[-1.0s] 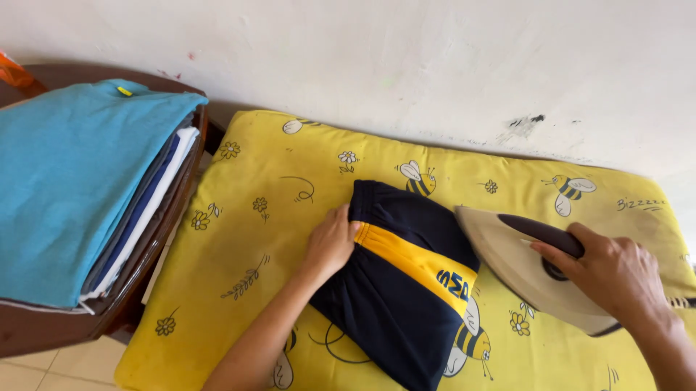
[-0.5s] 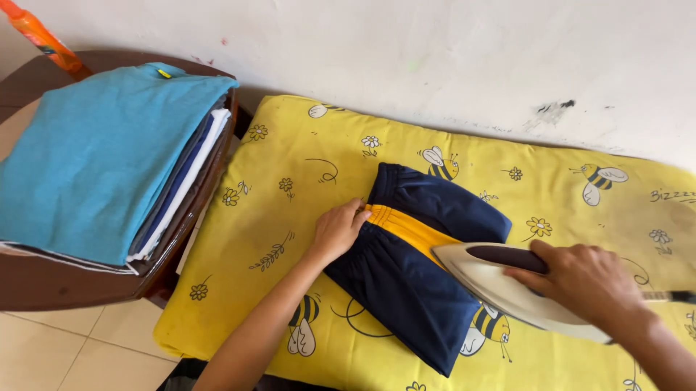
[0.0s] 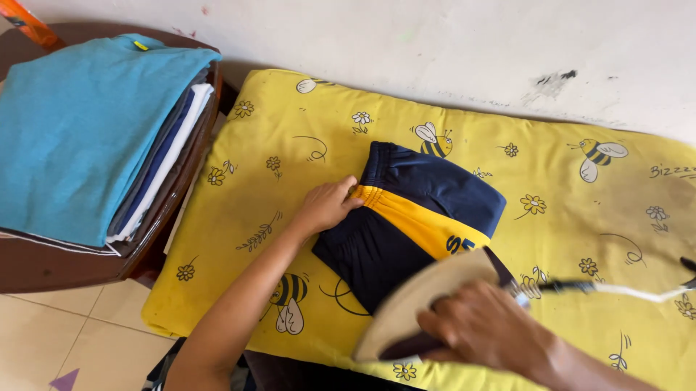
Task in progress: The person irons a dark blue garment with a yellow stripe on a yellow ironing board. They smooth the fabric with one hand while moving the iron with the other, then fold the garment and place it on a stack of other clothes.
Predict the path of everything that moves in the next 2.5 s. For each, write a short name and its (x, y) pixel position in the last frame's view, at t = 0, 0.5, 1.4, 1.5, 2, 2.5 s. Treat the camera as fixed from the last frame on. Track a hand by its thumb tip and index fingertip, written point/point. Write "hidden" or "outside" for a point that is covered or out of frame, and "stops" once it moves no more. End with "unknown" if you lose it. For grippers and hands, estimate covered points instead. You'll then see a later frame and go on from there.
white clothes iron with dark handle: (437, 304) (622, 260) (531, 157) (531, 157) hidden hidden
dark blue garment with yellow stripe: (407, 226) (413, 242) (331, 207) (331, 203) (1, 88) (59, 135)
left hand: (362, 200)/(351, 193) (364, 219)/(354, 185) (313, 245)/(314, 241) (316, 243)/(316, 234) outside (48, 196)/(17, 176)
right hand: (416, 363)/(440, 323) (621, 246)/(654, 244) (372, 179)/(392, 178) (373, 184)/(379, 181) (61, 21)/(88, 4) (119, 62)/(140, 42)

